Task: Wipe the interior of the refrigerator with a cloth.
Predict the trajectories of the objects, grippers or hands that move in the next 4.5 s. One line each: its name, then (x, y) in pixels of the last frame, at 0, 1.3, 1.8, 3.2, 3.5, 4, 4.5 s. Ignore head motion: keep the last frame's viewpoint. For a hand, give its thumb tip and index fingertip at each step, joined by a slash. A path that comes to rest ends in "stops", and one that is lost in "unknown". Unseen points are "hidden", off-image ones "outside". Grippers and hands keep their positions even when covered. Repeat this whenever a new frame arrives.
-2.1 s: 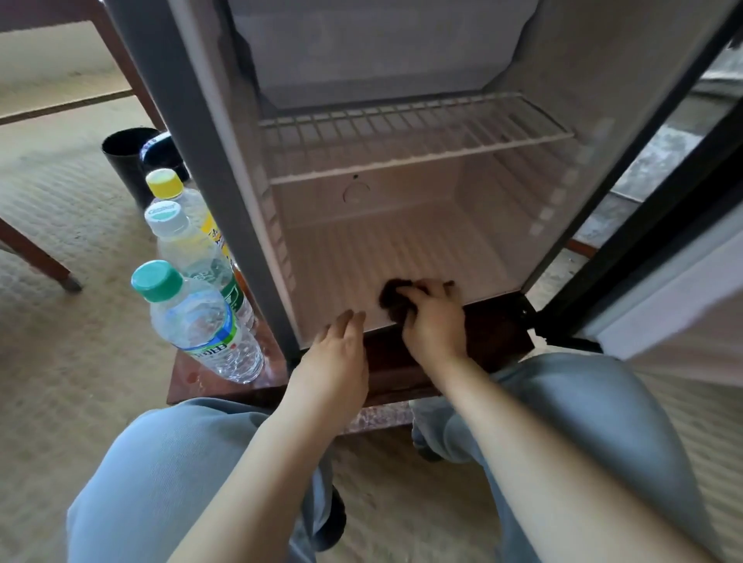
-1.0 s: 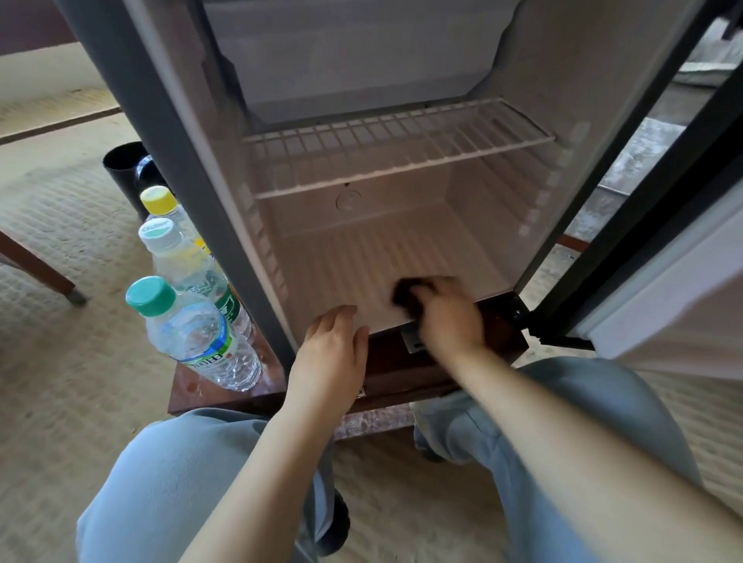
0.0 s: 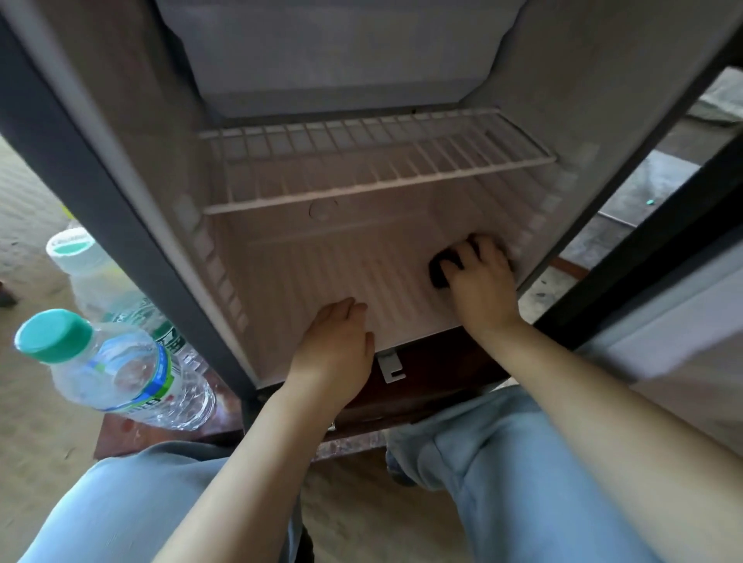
dark brown cloth: (448, 263) (460, 187) (472, 204) (466, 212) (466, 223) (440, 209) (505, 200)
left hand: (370, 323)/(364, 290) (393, 315)/(386, 288) (398, 305)/(391, 294) (399, 312)/(387, 311) (393, 308)/(383, 308) (384, 306)/(374, 304) (399, 305)/(403, 295)
right hand: (463, 281)/(457, 267) (461, 233)/(461, 214) (479, 232)/(482, 214) (477, 247)/(472, 238) (484, 245)/(481, 214) (443, 228)/(444, 219) (538, 221)/(517, 179)

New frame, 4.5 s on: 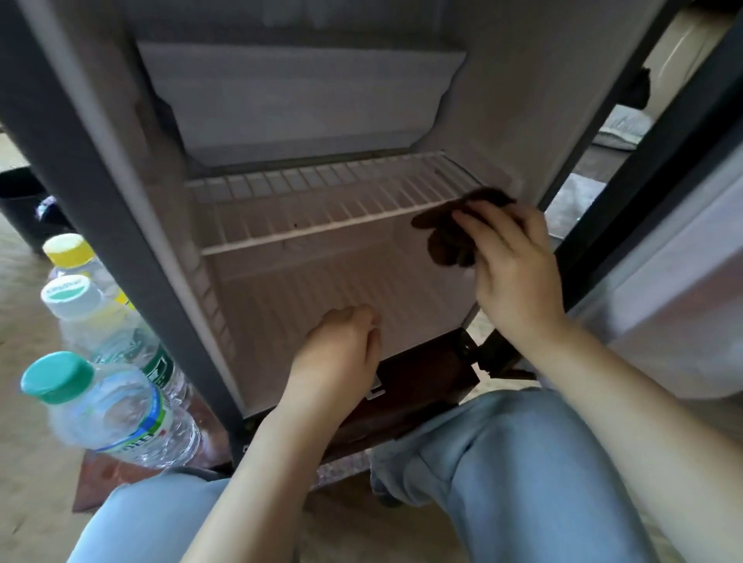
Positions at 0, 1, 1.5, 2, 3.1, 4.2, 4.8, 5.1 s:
dark brown cloth: (456, 228) (488, 139) (473, 279) (459, 465) (352, 515) (393, 452) (357, 451) (365, 522)
left hand: (376, 324)/(378, 314) (362, 253)/(358, 188) (409, 323)/(391, 257) (360, 400)/(349, 369) (219, 424)/(220, 372) (233, 425)/(219, 426) (182, 468)/(181, 439) (214, 426)/(149, 389)
right hand: (484, 243)/(464, 211) (488, 178)/(477, 175) (495, 270)/(487, 251) (459, 378)/(467, 377) (403, 423)/(399, 385) (504, 311)/(475, 312) (494, 330)/(474, 330) (468, 345)/(472, 316)

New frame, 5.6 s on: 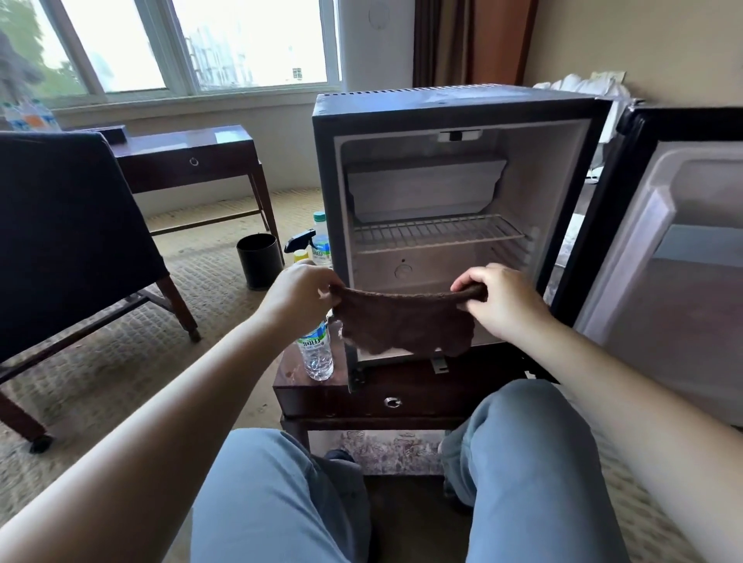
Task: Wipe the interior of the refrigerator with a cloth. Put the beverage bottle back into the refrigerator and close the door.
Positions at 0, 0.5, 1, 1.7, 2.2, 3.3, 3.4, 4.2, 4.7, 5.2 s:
dark brown cloth: (405, 322) (413, 329) (424, 315) (406, 285) (408, 308) (479, 249) (490, 236) outside outside outside
left hand: (334, 292)/(341, 285) (325, 259)/(336, 248) (339, 292)/(359, 254) (345, 255)/(340, 276) (385, 256)/(387, 270) (449, 268)/(455, 270) (456, 252)/(465, 254) outside outside outside
right hand: (463, 303)/(453, 291) (469, 249)/(475, 251) (492, 257)/(503, 187) (471, 268)/(470, 265) (427, 265)/(439, 272) (489, 269)/(500, 272) (500, 257)/(515, 256) outside outside outside

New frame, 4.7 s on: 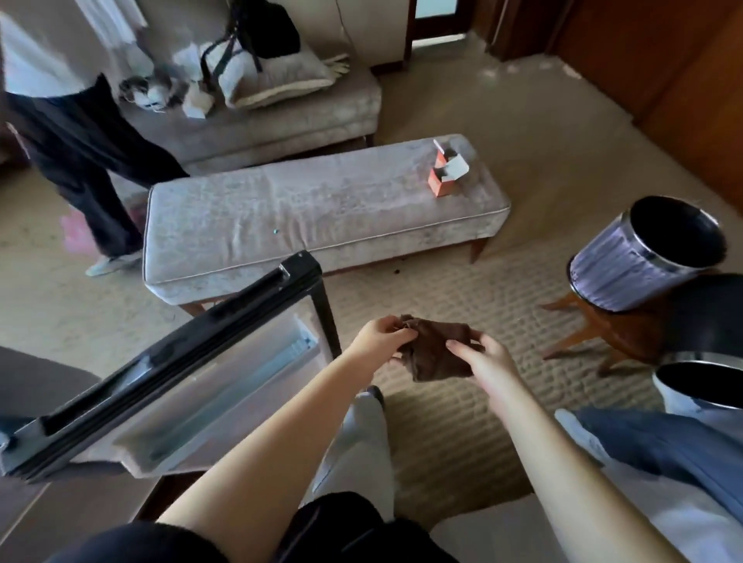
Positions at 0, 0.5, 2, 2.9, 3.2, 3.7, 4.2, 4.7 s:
dark brown cloth: (437, 349) (423, 224) (340, 169) (343, 164) (347, 159) hidden hidden hidden
left hand: (412, 332)/(414, 330) (402, 218)/(404, 218) (333, 176)/(325, 181) (247, 155)/(227, 163) (160, 337)/(122, 348) outside outside outside
right hand: (445, 343)/(452, 333) (431, 220)/(436, 217) (365, 177)/(361, 175) (273, 154)/(259, 153) (188, 286)/(165, 288) (188, 526)/(165, 527) outside outside

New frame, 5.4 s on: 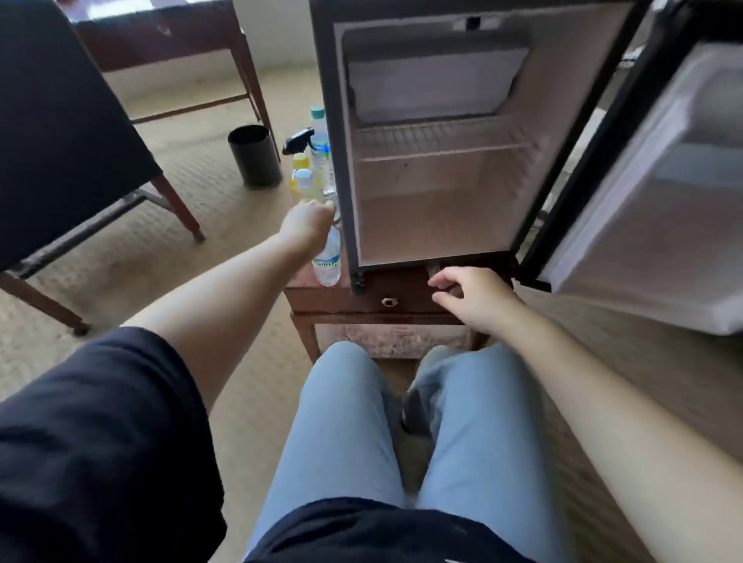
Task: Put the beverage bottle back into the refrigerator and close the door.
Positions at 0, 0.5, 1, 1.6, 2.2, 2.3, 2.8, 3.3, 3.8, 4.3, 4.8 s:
green-capped water bottle with blue label: (326, 251) (407, 254) (382, 203) (374, 175) stops
white-capped water bottle with dark green label: (305, 186) (305, 186) (305, 186) (310, 203) (302, 219) (302, 228) (371, 246) (418, 202) (411, 187) (415, 190) (412, 182)
yellow-capped iced tea bottle: (301, 166) (301, 166) (301, 166) (301, 166) (301, 166) (301, 166) (301, 166) (301, 166) (301, 166) (309, 192) (317, 242)
left hand: (310, 227)/(318, 219) (394, 223)/(396, 207) (318, 238)/(322, 232) (320, 208)/(294, 188) (303, 208)/(283, 206) (302, 211)/(283, 209) (362, 203)/(353, 213) (304, 228)/(305, 230) (313, 186)/(291, 178) (307, 176)/(295, 166) (319, 199)/(302, 185)
right hand: (433, 292)/(428, 283) (389, 274)/(414, 233) (365, 203)/(387, 195) (360, 190)/(378, 177) (381, 214)/(410, 197) (390, 223)/(406, 209) (357, 275)/(374, 243) (397, 220)/(424, 207) (392, 208)/(416, 193) (403, 225)/(434, 205) (379, 250)/(385, 229)

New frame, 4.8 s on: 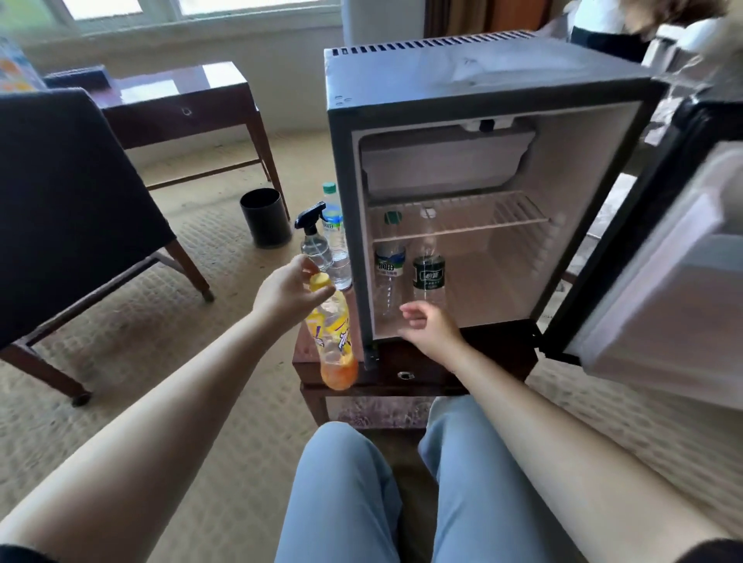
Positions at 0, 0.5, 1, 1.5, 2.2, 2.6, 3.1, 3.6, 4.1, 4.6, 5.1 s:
yellow-capped iced tea bottle: (332, 332) (444, 336) (479, 278) (478, 279) (464, 261) (464, 261) (464, 264) (464, 264) (464, 264) hidden hidden
left hand: (334, 286)/(316, 271) (431, 298)/(416, 273) (372, 334)/(374, 332) (369, 350)/(371, 350) (339, 354)/(342, 355) (344, 345)/(347, 344) (336, 242)/(333, 238) (330, 254)/(325, 247) (261, 274)/(259, 264) (218, 264)/(219, 252) (213, 273)/(213, 263)
right hand: (396, 332)/(400, 308) (430, 350)/(437, 322) (462, 285)/(489, 266) (454, 283)/(481, 270) (448, 267)/(471, 252) (445, 277)/(476, 258) (461, 290)/(490, 262) (446, 297)/(458, 276) (322, 289)/(319, 275) (313, 189)/(322, 178) (327, 182)/(330, 175)

